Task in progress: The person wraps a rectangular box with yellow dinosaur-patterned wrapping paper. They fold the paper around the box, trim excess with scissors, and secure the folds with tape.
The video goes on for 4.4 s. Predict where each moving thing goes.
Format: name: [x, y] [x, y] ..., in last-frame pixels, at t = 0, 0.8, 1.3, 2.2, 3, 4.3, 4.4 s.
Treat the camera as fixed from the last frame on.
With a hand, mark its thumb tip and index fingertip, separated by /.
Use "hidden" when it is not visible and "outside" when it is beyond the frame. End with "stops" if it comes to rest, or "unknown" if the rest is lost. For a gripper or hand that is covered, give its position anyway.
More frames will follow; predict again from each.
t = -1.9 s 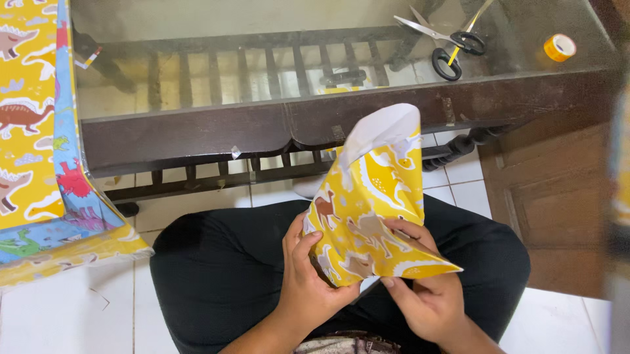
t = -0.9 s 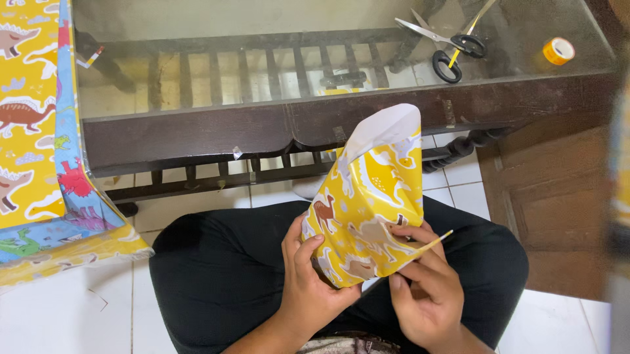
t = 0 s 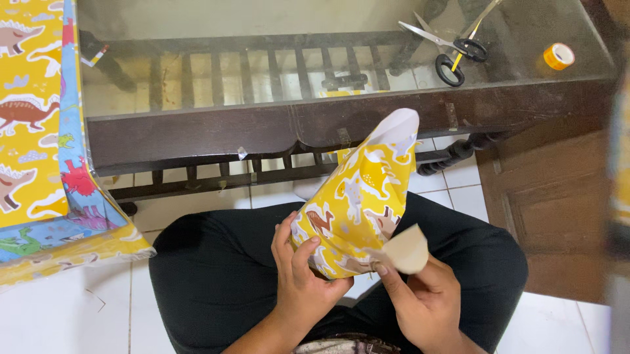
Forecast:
box partly wrapped in yellow dinosaur paper: [349, 218] [347, 218] [347, 219] [350, 221] [357, 222] [383, 244] [386, 246]
left hand: [348, 269]/[314, 238] [349, 270]/[314, 242] [346, 272]/[315, 243] [351, 274]/[312, 248] [359, 281]/[314, 252] [351, 318]/[323, 245] [350, 321]/[322, 246]
right hand: [379, 269]/[379, 254] [404, 269]/[393, 255] [412, 266]/[406, 258] [382, 273]/[385, 257] [383, 274]/[386, 261] [418, 310]/[418, 225] [411, 317]/[399, 243]

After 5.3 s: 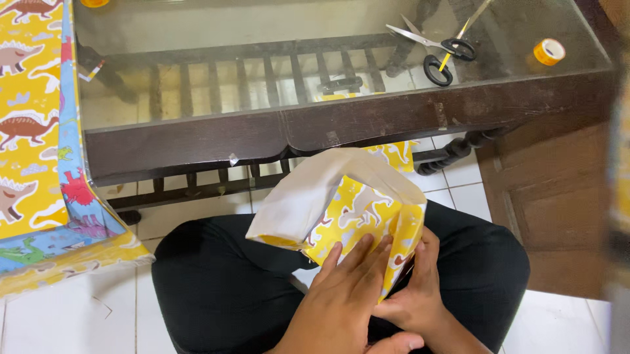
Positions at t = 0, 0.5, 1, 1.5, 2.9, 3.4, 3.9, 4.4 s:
box partly wrapped in yellow dinosaur paper: [362, 228] [362, 218] [363, 222] [366, 225] [349, 235] [351, 243] [361, 237] [351, 231]
left hand: [416, 343]/[386, 248] [390, 282]/[391, 261] [412, 338]/[397, 242] [419, 353]/[400, 235] [375, 274]/[386, 243] [344, 251]/[358, 220] [423, 337]/[389, 256] [413, 337]/[382, 239]
right hand: [355, 293]/[418, 235] [364, 270]/[426, 248] [358, 293]/[406, 244] [347, 297]/[395, 246] [346, 288]/[396, 256] [342, 293]/[384, 254] [361, 318]/[390, 243] [356, 317]/[393, 239]

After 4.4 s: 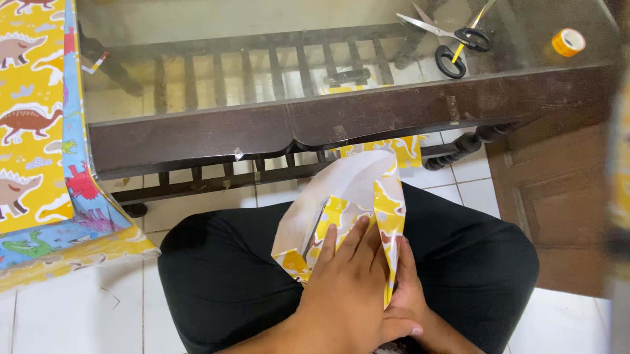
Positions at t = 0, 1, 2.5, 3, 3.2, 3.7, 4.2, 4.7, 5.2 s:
box partly wrapped in yellow dinosaur paper: [352, 228] [392, 227] [388, 231] [376, 233] [373, 231] [372, 232] [365, 230] [378, 241] [380, 247]
left hand: [416, 336]/[385, 236] [331, 245]/[319, 239] [364, 320]/[397, 287] [379, 324]/[409, 287] [390, 311]/[416, 275] [385, 310]/[418, 276] [372, 290]/[403, 258] [361, 305]/[379, 260] [353, 283]/[356, 266]
right hand: [357, 314]/[396, 236] [383, 292]/[435, 230] [416, 305]/[391, 237] [410, 304]/[388, 216] [401, 307]/[395, 207] [398, 302]/[396, 210] [389, 287]/[401, 221] [409, 280]/[427, 223] [409, 278]/[429, 222]

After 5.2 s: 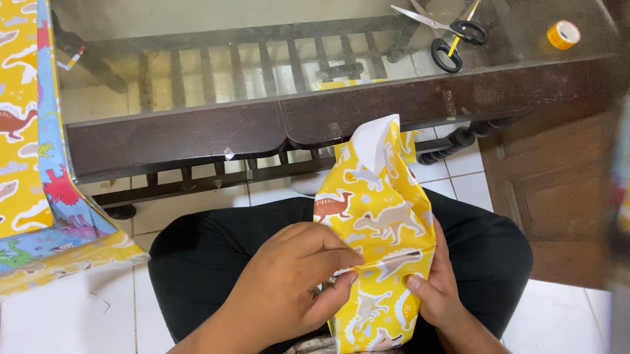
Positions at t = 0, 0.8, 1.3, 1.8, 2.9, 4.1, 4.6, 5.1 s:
box partly wrapped in yellow dinosaur paper: [378, 246] [374, 250] [380, 246] [388, 245] [375, 290] outside outside outside
left hand: [351, 284]/[354, 266] [347, 266]/[345, 258] [347, 292]/[353, 271] [359, 300]/[363, 283] outside/[375, 327] outside outside [292, 332]/[310, 325]
right hand: [407, 276]/[427, 219] [404, 286]/[417, 222] [409, 282]/[427, 219] [416, 290]/[434, 222] [429, 296]/[383, 233] outside/[440, 324] outside outside/[573, 341]

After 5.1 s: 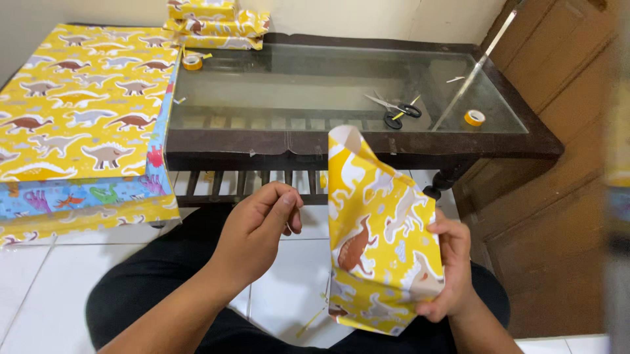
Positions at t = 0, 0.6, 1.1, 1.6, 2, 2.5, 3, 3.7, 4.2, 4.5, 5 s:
box partly wrapped in yellow dinosaur paper: [382, 246] [348, 20] [313, 3] [311, 16] [310, 25] [318, 30] [321, 30] [323, 30] [322, 28] [313, 18] [303, 21]
left hand: [293, 195]/[302, 205] [315, 38]/outside [293, 2]/outside [284, 20]/[282, 18] [274, 15]/[274, 25] [269, 8]/outside [288, 32]/[292, 27] [263, 20]/[273, 13] [260, 18]/[261, 12] [276, 19]/[263, 6] [284, 17]/[286, 27]
right hand: [419, 306]/[432, 223] [366, 98]/[417, 3] [322, 48]/[342, 1] [324, 66]/[333, 30] [324, 68]/[333, 34] [331, 70]/[329, 39] [326, 78]/[315, 54] [333, 75]/[325, 50] [335, 75]/[329, 47] [324, 66]/[332, 29] [313, 62]/[326, 21]

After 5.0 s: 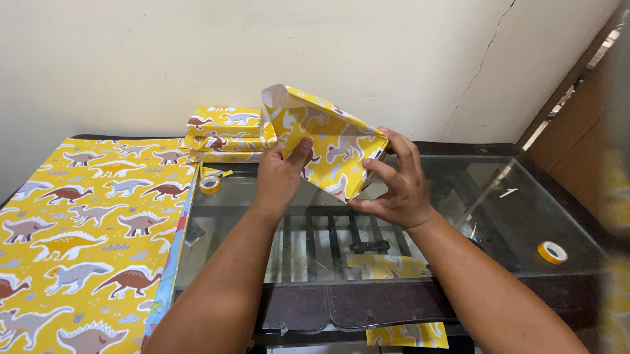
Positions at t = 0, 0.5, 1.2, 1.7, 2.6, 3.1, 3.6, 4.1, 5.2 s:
box partly wrapped in yellow dinosaur paper: [333, 148] [336, 144] [347, 131] [341, 133] [340, 132] [335, 135] [330, 143] [326, 148] [322, 154]
left hand: [308, 142]/[310, 147] [306, 142]/[316, 143] [303, 143]/[316, 135] [296, 141]/[310, 147] [298, 138]/[307, 150] [295, 136]/[303, 151] [300, 138]/[308, 148] [297, 136]/[302, 151] [289, 135]/[288, 133]
right hand: [346, 196]/[366, 160] [345, 195]/[368, 157] [349, 189]/[383, 143] [346, 189]/[376, 146] [346, 193]/[378, 140] [343, 195]/[371, 145] [340, 197]/[361, 151] [341, 198]/[359, 155] [336, 206]/[343, 167]

